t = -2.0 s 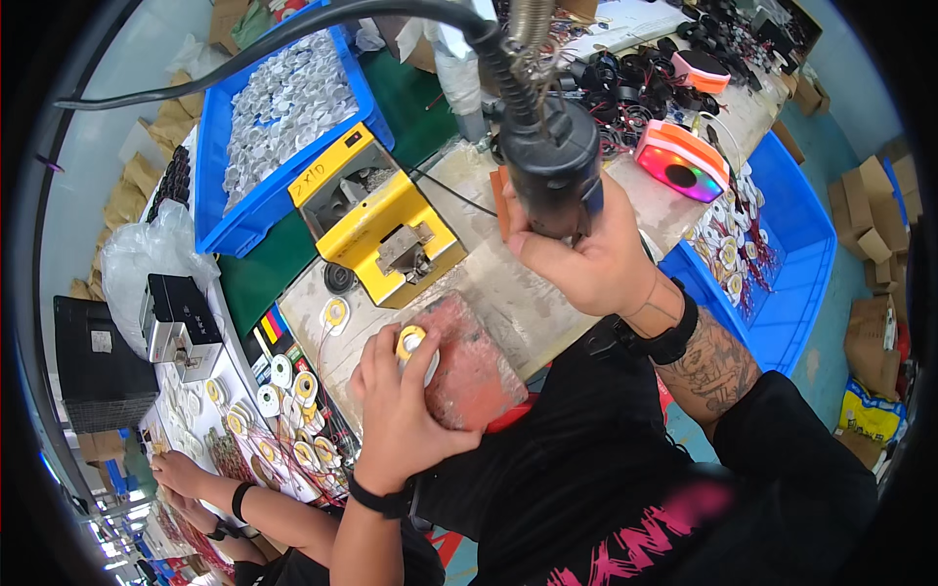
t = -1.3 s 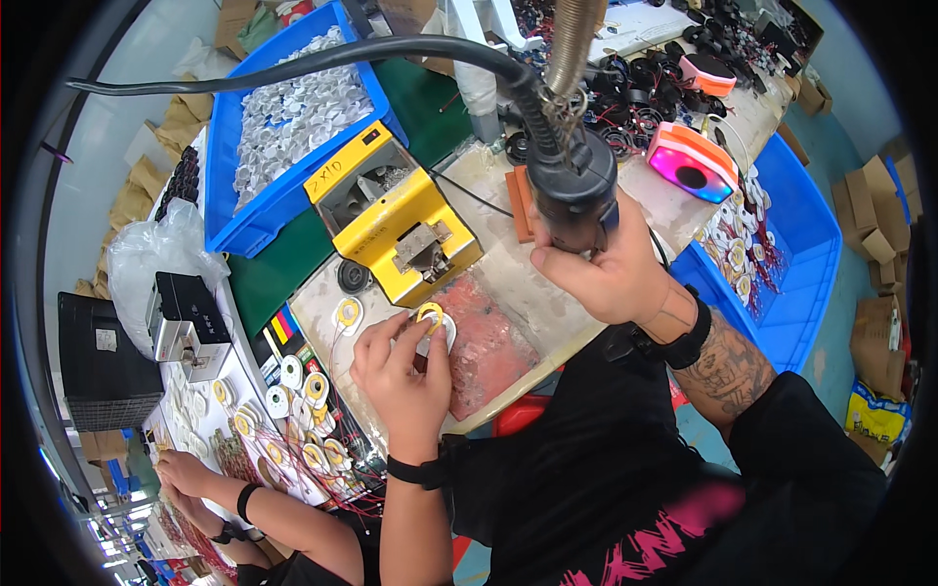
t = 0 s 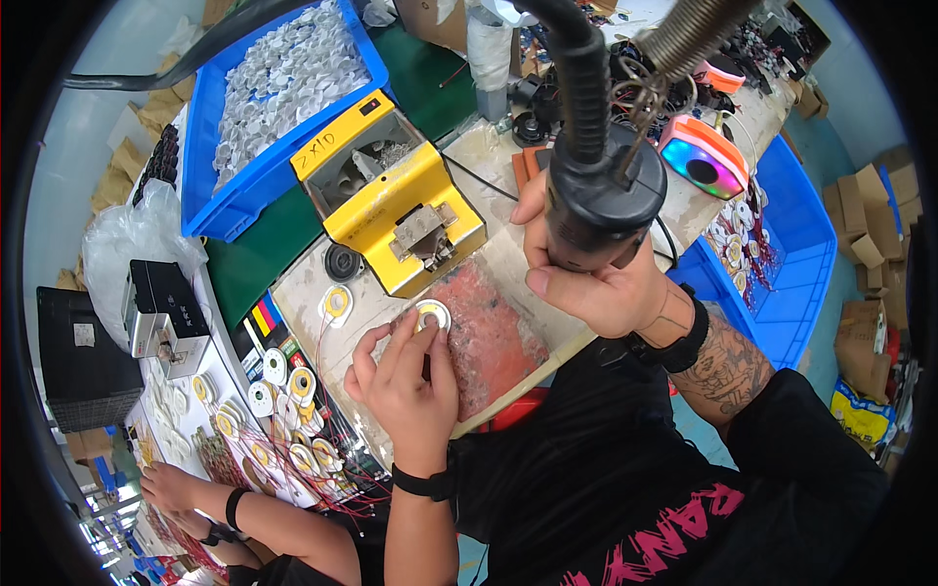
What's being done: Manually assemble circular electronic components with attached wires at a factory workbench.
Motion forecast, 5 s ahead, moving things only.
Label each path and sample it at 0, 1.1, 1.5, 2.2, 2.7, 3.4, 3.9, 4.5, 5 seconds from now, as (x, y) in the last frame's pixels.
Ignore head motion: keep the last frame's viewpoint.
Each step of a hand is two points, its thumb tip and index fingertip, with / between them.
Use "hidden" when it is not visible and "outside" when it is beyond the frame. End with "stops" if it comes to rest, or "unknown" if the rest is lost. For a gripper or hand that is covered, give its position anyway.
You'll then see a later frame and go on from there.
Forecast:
black electric screwdriver: (602, 208) (548, 209) (549, 213) (550, 217) (551, 219) (552, 219) (539, 222) (436, 303) (570, 243)
left hand: (439, 340)/(434, 327) (439, 336)/(434, 326) (437, 334)/(433, 323) (439, 339)/(436, 323) (424, 339)/(417, 324) (430, 339)/(429, 327) (434, 344)/(429, 328) (436, 362)/(434, 346) (476, 375)/(462, 360)
right hand: (541, 280)/(511, 190) (488, 297)/(464, 225) (496, 302)/(454, 215) (506, 304)/(458, 210) (512, 308)/(463, 212) (512, 306)/(463, 203) (518, 330)/(445, 218) (485, 368)/(376, 300) (708, 291)/(426, 311)

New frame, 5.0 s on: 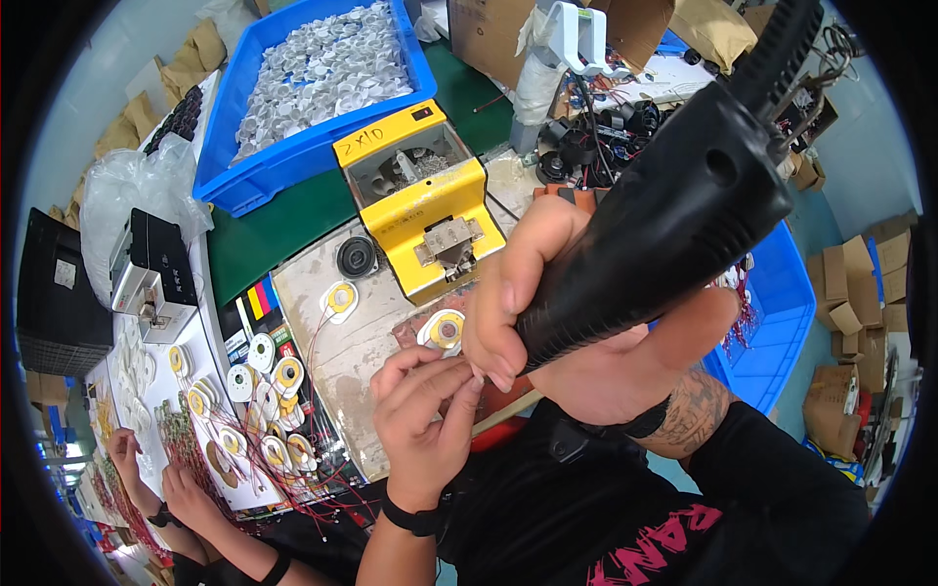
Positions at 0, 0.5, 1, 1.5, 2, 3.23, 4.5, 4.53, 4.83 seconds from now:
black electric screwdriver: (645, 246) (661, 265) (644, 264) (692, 211) (699, 212) (706, 217) (733, 138) (734, 137) (733, 147)
left hand: (480, 386)/(471, 369) (478, 387)/(471, 382) (482, 377)/(475, 375) (512, 375)/(516, 363) (511, 363)/(516, 364) (502, 366)/(490, 363) (565, 360)/(562, 345) (562, 360)/(559, 346) (562, 377)/(564, 371)
right hand: (736, 286)/(498, 295) (662, 324)/(477, 318) (764, 326)/(518, 305) (813, 188)/(641, 233) (815, 183)/(666, 223) (815, 181)/(677, 221) (821, 105)/(730, 88) (820, 106)/(728, 90) (822, 113)/(726, 103)

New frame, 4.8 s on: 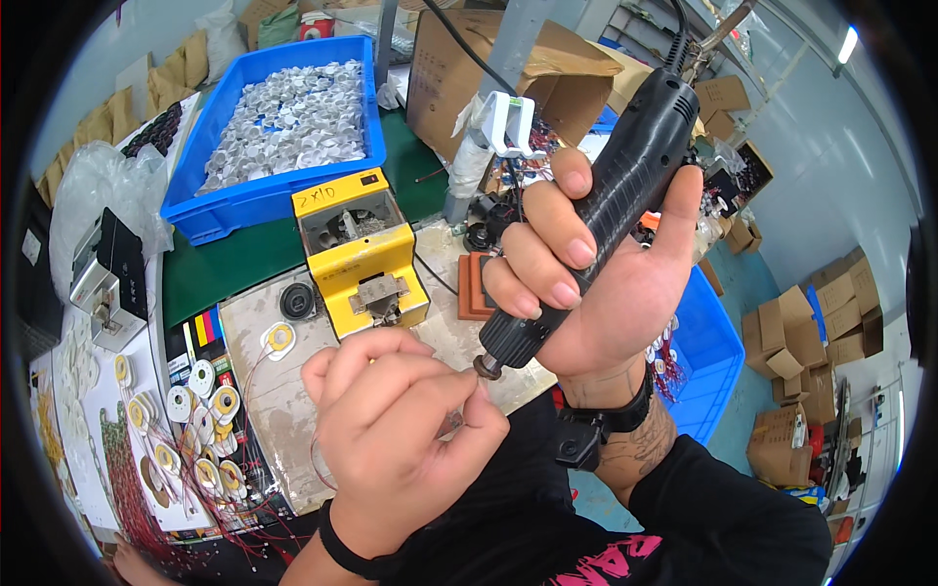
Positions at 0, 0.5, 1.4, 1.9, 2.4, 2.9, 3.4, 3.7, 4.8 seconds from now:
black electric screwdriver: (602, 209) (621, 204) (570, 166) (566, 179) (579, 183) (582, 181) (586, 173) (584, 173) (597, 176)
left hand: (466, 398)/(465, 388) (356, 241)/(350, 236) (452, 347)/(450, 339) (451, 354)/(459, 351) (452, 354)/(452, 344) (449, 343)/(450, 337) (465, 346)/(463, 332) (462, 336)/(459, 331) (468, 338)/(462, 331)
right hand: (697, 172)/(588, 177) (705, 158)/(616, 157) (673, 112)/(572, 127) (665, 128)/(554, 142) (672, 137)/(560, 145) (681, 137)/(570, 152) (680, 132)/(567, 138) (677, 135)/(562, 143) unknown

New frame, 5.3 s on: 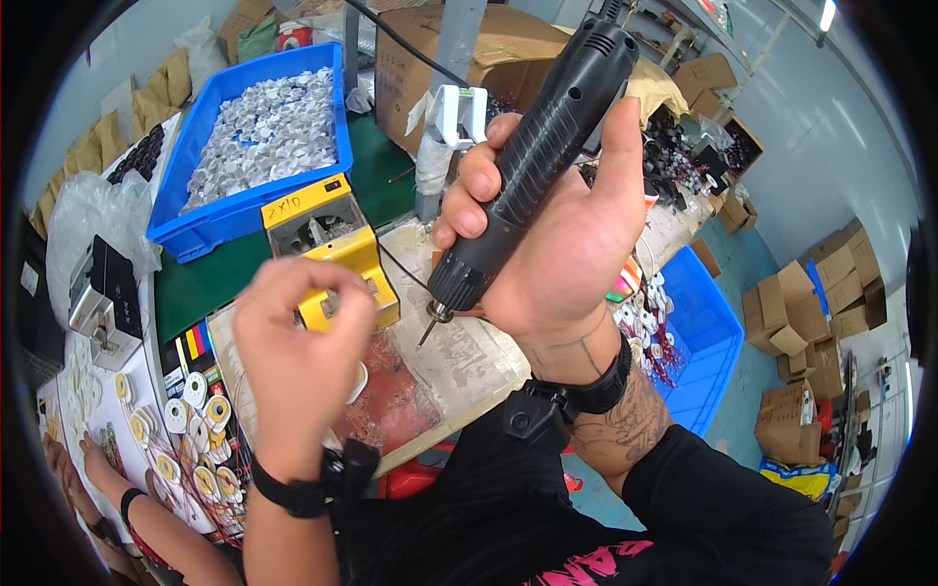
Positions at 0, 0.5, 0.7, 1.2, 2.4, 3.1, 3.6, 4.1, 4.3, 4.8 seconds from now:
black electric screwdriver: (536, 158) (516, 141) (502, 139) (487, 147) (496, 161) (514, 178) (470, 203) (366, 290) (376, 284) (358, 307)
left hand: (354, 286)/(348, 288) (378, 308)/(368, 294) (417, 340)/(387, 306) (401, 336)/(382, 320) (366, 337)/(382, 329) (383, 319)/(390, 323) (313, 361)/(306, 358) (359, 398)/(350, 383) stops
right hand: (641, 112)/(503, 130) (619, 77)/(497, 90) (608, 66)/(488, 76) (607, 71)/(468, 92) (610, 85)/(473, 102) (616, 105)/(468, 129) (602, 216)/(408, 220) (400, 320)/(333, 317) (411, 318)/(338, 315) (373, 345)/(330, 329)

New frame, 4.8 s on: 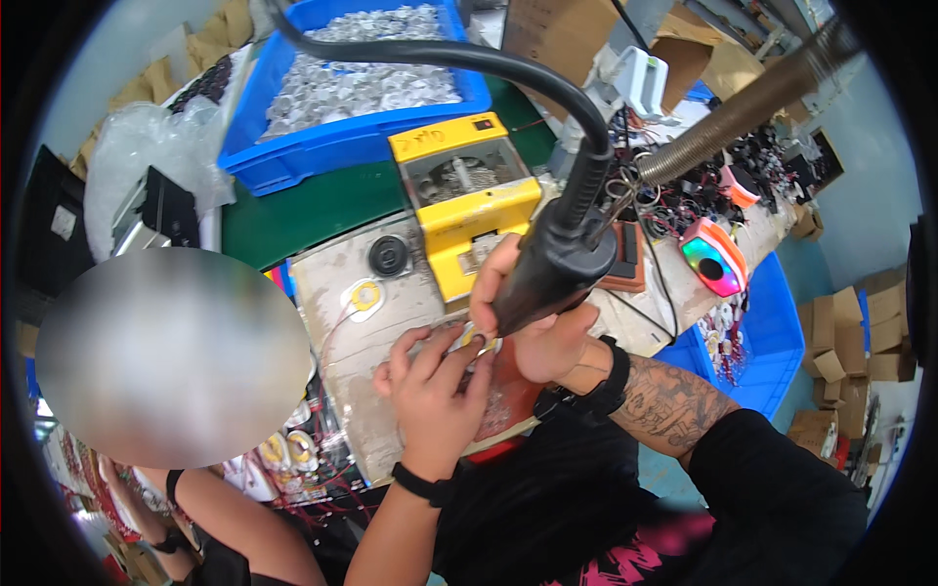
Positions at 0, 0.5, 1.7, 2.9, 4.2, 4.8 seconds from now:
black electric screwdriver: (554, 271) (536, 232) (610, 192) (644, 216) (624, 235) (644, 233)
white and yellow round wired component: (475, 338) (489, 329) (521, 381) (507, 322) (498, 333) (497, 335)
left hand: (484, 364)/(477, 347) (499, 345)/(492, 333) (525, 408)/(523, 384) (519, 345)/(513, 324) (506, 361)/(501, 332) (504, 363)/(501, 339)
right hand: (606, 325)/(487, 287) (580, 236)/(500, 209) (659, 229)/(555, 193) (685, 230)/(608, 201) (661, 283)/(581, 226) (666, 296)/(589, 236)

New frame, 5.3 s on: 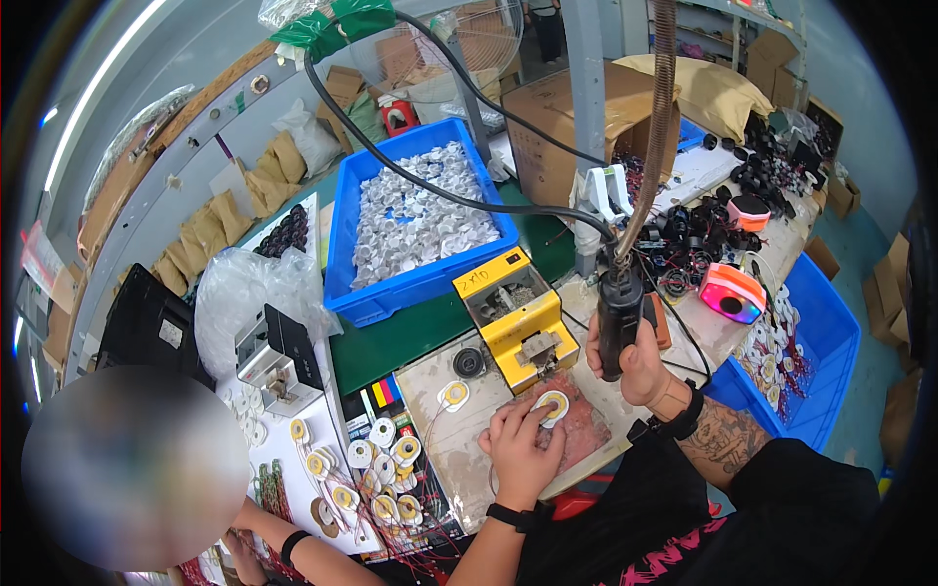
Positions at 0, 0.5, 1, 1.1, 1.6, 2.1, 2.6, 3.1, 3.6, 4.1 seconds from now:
black electric screwdriver: (617, 315) (623, 331) (578, 376) (592, 374) (605, 375) (619, 364) (544, 409) (585, 395) stops
left hand: (560, 428)/(553, 410) (564, 419)/(553, 403) (562, 423)/(548, 407) (562, 423)/(549, 407) (560, 424)/(553, 407) (559, 432)/(551, 413) (557, 431)/(543, 416) (591, 404)/(579, 388) (599, 399)/(591, 382) (607, 393)/(602, 375)
right hand: (629, 354)/(590, 331) (647, 331)/(609, 319) (601, 403)/(574, 367) (599, 413)/(574, 374) (613, 415)/(585, 381) (619, 404)/(589, 369) (547, 442)/(540, 399) (583, 436)/(575, 398) (593, 433)/(587, 398) (597, 437)/(585, 400)

